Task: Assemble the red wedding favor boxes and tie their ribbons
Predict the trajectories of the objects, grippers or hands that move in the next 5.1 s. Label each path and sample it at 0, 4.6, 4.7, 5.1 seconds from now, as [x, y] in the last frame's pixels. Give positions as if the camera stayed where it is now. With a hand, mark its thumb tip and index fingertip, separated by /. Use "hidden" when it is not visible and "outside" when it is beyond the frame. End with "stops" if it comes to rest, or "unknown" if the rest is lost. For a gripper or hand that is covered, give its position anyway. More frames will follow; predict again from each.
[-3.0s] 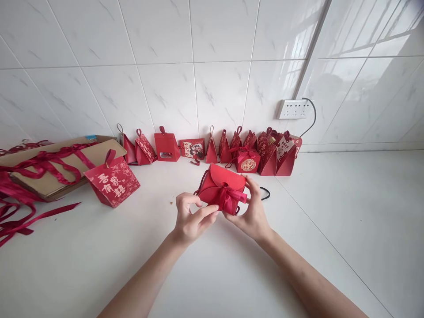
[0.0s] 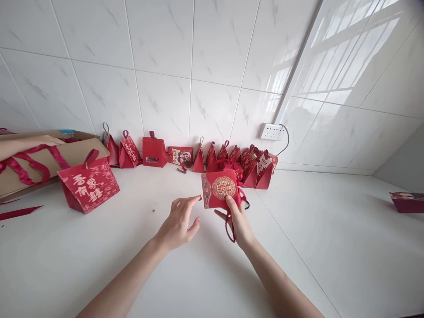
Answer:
left hand: [196, 215]/[202, 197] [98, 174]/[58, 167] [93, 173]/[58, 167] [96, 170]/[93, 175]

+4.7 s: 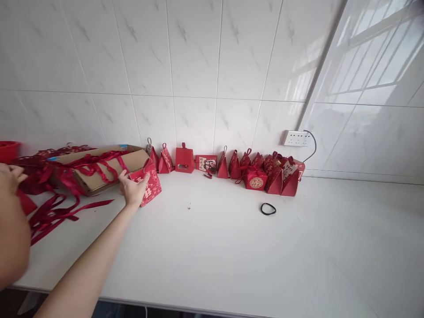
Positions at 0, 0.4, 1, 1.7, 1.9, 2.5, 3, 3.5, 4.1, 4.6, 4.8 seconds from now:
red floral favor box with ribbon loop: [147, 184] [157, 182] [243, 219] [247, 220] [247, 220] [249, 228] stops
left hand: [149, 175]/[128, 170] [153, 172]/[151, 176] [239, 206]/[232, 210] [241, 207]/[240, 207] [241, 208]/[252, 204] [244, 216]/[258, 204] [245, 216]/[257, 203] [246, 215]/[257, 203] stops

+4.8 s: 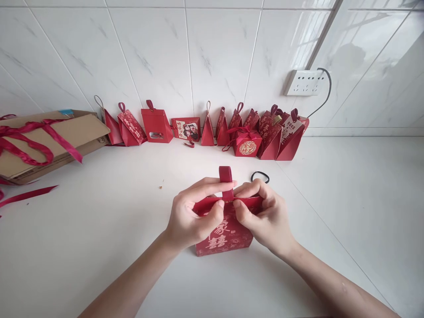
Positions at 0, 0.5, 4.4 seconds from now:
red floral favor box with ribbon loop: [225, 226] [225, 228] [268, 259]
left hand: [223, 200]/[240, 187] [222, 203]/[240, 188] [202, 188]/[206, 194]
right hand: [234, 201]/[241, 207] [234, 205]/[241, 208] [333, 285]/[301, 248]

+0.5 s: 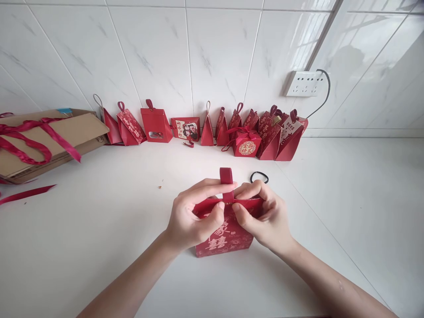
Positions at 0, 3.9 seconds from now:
red floral favor box with ribbon loop: [225, 227] [267, 258]
left hand: [222, 202]/[240, 188] [201, 188]/[205, 193]
right hand: [234, 205]/[241, 207] [332, 283]/[300, 247]

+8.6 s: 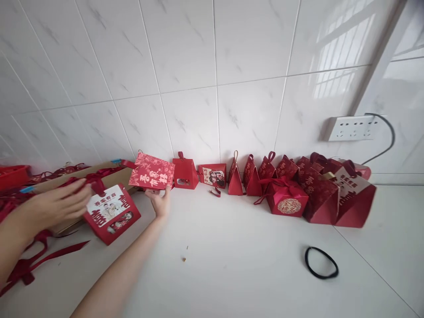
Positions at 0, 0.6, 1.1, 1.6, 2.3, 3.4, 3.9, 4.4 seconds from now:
red floral favor box with ribbon loop: [152, 172] [255, 299] outside outside outside outside outside outside
left hand: [170, 183]/[158, 181] outside/[234, 286] outside [251, 296]/[250, 285] [260, 305]/[250, 299] outside outside outside

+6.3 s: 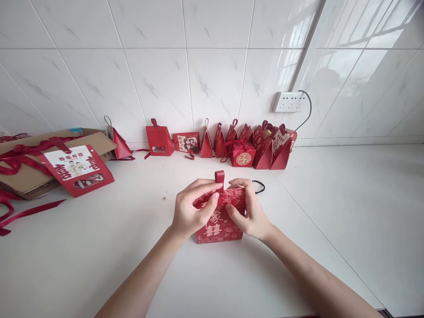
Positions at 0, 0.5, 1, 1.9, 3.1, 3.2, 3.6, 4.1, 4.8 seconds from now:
red floral favor box with ribbon loop: [220, 216] [218, 205] [230, 182] [231, 172] [216, 186] [217, 188] [215, 190] [216, 191] [222, 170]
left hand: [217, 193]/[225, 187] [208, 183]/[195, 163] [222, 192]/[219, 180] [213, 186]/[208, 174] [225, 196]/[197, 163] [204, 180]/[197, 168] [219, 190]/[198, 170] [182, 182]/[174, 176] [212, 179]/[208, 169]
right hand: [228, 204]/[230, 186] [228, 195]/[229, 183] [244, 173]/[242, 172] [251, 175]/[240, 169] [233, 188]/[226, 181] [232, 187]/[226, 183] [231, 189]/[223, 183] [232, 187]/[225, 182] [242, 178]/[237, 175]

